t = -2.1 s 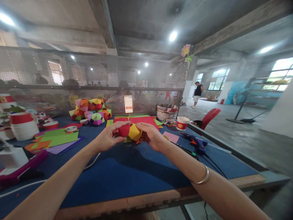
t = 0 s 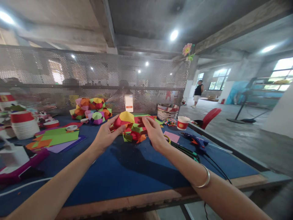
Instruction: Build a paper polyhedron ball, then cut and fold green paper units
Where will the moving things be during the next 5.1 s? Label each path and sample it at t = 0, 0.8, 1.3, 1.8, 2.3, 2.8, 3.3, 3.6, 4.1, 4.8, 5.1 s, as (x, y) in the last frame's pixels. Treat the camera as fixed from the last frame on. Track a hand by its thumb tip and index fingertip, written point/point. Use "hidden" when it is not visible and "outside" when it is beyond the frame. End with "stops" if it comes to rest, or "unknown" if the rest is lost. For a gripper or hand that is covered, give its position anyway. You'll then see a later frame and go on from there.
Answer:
multicolored paper polyhedron ball: (134, 133) (134, 133) (134, 133) (137, 132) (136, 131) (135, 134) (138, 136) (137, 137) (143, 136) stops
red folded paper unit: (120, 123) (127, 125) (147, 115) (148, 122) (147, 122) (145, 125) (141, 119) (147, 115) (147, 118) (147, 123) (144, 125)
yellow folded paper unit: (127, 117) (129, 117) (147, 109) hidden hidden hidden (134, 116) (143, 109) (147, 112) (147, 115) (144, 117)
left hand: (127, 126)/(124, 116) (131, 126)/(131, 124) (128, 133)/(121, 122) (131, 144)/(125, 122) (132, 139)/(128, 120) (130, 133)/(126, 129) (133, 137)/(125, 124) (138, 137)/(129, 121) (139, 136)/(135, 122) (139, 138)/(137, 126) (137, 137)/(135, 126)
right hand: (140, 116)/(137, 119) (126, 135)/(126, 130) (148, 114)/(149, 116) (146, 119)/(149, 122) (145, 120)/(146, 121) (145, 122)/(145, 123) (145, 119)/(148, 114) (150, 120)/(150, 109) (148, 115)/(148, 115) (150, 120)/(150, 119) (147, 121)/(147, 120)

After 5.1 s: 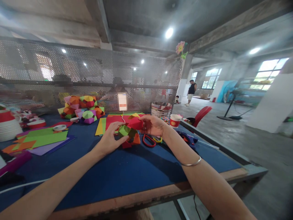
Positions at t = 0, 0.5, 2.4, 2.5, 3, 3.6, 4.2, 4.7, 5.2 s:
multicolored paper polyhedron ball: (128, 136) (127, 137) (130, 139) (130, 139) (126, 138) (123, 137) stops
red folded paper unit: (136, 123) (133, 126) (130, 130) (130, 130) (122, 129) (116, 130) (114, 130) (113, 129) (115, 131)
yellow folded paper unit: (135, 116) (134, 117) (132, 120) (132, 119) (127, 120) (123, 121) stops
left hand: (128, 136)/(127, 125) (127, 137)/(124, 127) (130, 133)/(134, 122) (129, 132)/(134, 123) (125, 129)/(126, 125) (120, 128)/(119, 126) (120, 128)/(117, 126) stops
right hand: (138, 120)/(138, 119) (135, 123)/(135, 121) (127, 124)/(129, 129) (128, 124)/(127, 128) (127, 127)/(128, 129) (121, 143)/(127, 133) stops

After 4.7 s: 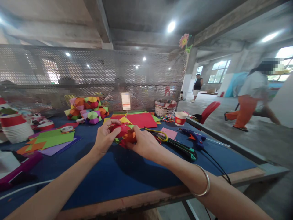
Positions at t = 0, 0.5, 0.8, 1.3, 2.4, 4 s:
red folded paper unit: (117, 130) (119, 131) (119, 131) (119, 134) (125, 132) (123, 132)
left hand: (122, 128)/(120, 125) (122, 128)/(120, 126) (121, 129)/(121, 127) (122, 130)/(123, 129) (108, 117)/(111, 123) (126, 136)/(122, 124)
right hand: (125, 143)/(131, 134) (126, 144)/(131, 134) (127, 143)/(131, 132) (128, 142)/(131, 131) (127, 130)/(135, 126) (123, 133)/(128, 125)

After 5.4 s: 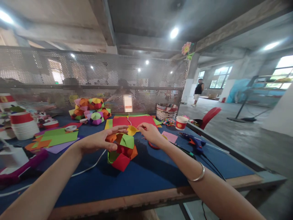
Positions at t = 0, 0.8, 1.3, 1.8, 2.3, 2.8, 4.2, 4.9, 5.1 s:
multicolored paper polyhedron ball: (122, 151) (120, 152) (120, 151) (120, 153) (119, 153) (120, 155) stops
yellow folded paper unit: (132, 130) (133, 130) (137, 124) (121, 132) (120, 136) (124, 148) (123, 148) (122, 145) (120, 145)
left hand: (117, 148)/(128, 129) (117, 148)/(128, 132) (118, 152)/(128, 133) (117, 157)/(128, 134) (115, 158)/(127, 138) (114, 159)/(127, 135) (116, 160)/(128, 137) stops
right hand: (138, 127)/(136, 130) (129, 127)/(131, 124) (138, 119)/(135, 119) (124, 133)/(128, 130) (121, 139)/(127, 131) (125, 136)/(127, 139) (127, 138)/(124, 139) (118, 148)/(118, 136) (116, 150)/(115, 138)

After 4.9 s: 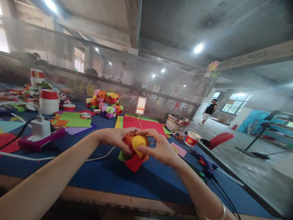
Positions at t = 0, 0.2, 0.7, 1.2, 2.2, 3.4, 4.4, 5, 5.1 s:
multicolored paper polyhedron ball: (133, 154) (133, 154) (134, 153) (137, 151) (137, 150) (138, 151) (139, 149) (136, 145) (136, 145)
red folded paper unit: (134, 164) (134, 164) (133, 162) (135, 162) (133, 159) (133, 160) (134, 158) (136, 145) (138, 146)
yellow folded paper unit: (139, 144) (138, 144) (137, 143) (137, 141) (137, 141) (135, 142) (138, 139) (132, 134) (133, 134)
left hand: (132, 156)/(143, 138) (132, 156)/(143, 138) (131, 152)/(141, 132) (147, 146)/(140, 132) (145, 142)/(139, 137) (140, 143)/(137, 137) (143, 139)/(145, 132) (136, 128)/(133, 130) (136, 128)/(133, 132)
right hand: (136, 147)/(136, 135) (134, 147)/(134, 135) (132, 148)/(133, 132) (136, 151)/(138, 125) (139, 151)/(137, 135) (140, 150)/(139, 136) (139, 147)/(137, 134) (131, 155)/(142, 131) (131, 155)/(142, 131)

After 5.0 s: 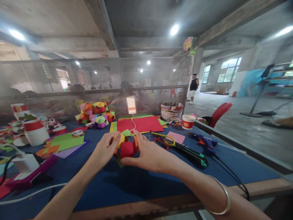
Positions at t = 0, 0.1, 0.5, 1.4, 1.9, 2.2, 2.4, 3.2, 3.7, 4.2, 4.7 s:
multicolored paper polyhedron ball: (126, 150) (126, 149) (128, 147) (128, 147) (129, 147) (129, 148) (129, 148) (129, 148) (128, 148) (127, 147) (121, 139)
red folded paper unit: (127, 150) (128, 150) (133, 142) (132, 141) (132, 141) (131, 142) (132, 142) (132, 143) (134, 146) (134, 145) (125, 136)
yellow folded paper unit: (120, 140) (120, 139) (121, 138) (122, 139) (123, 139) (124, 140) (123, 140) (124, 140) (123, 140) (123, 142) (112, 134)
left hand: (121, 133)/(121, 135) (121, 132)/(122, 137) (121, 135)/(120, 131) (122, 141)/(125, 133) (123, 143)/(125, 133) (122, 145)/(126, 134) (122, 144)/(126, 134) (122, 146)/(127, 134) (126, 144)/(124, 130) (128, 162)/(128, 131) (122, 155)/(121, 122)
right hand: (120, 163)/(131, 133) (121, 163)/(131, 133) (128, 148)/(131, 133) (127, 147)/(131, 137) (127, 148)/(130, 136) (127, 149)/(130, 137) (126, 149)/(130, 137) (123, 150)/(127, 136) (130, 168)/(130, 129) (131, 168)/(129, 128) (125, 166)/(129, 118)

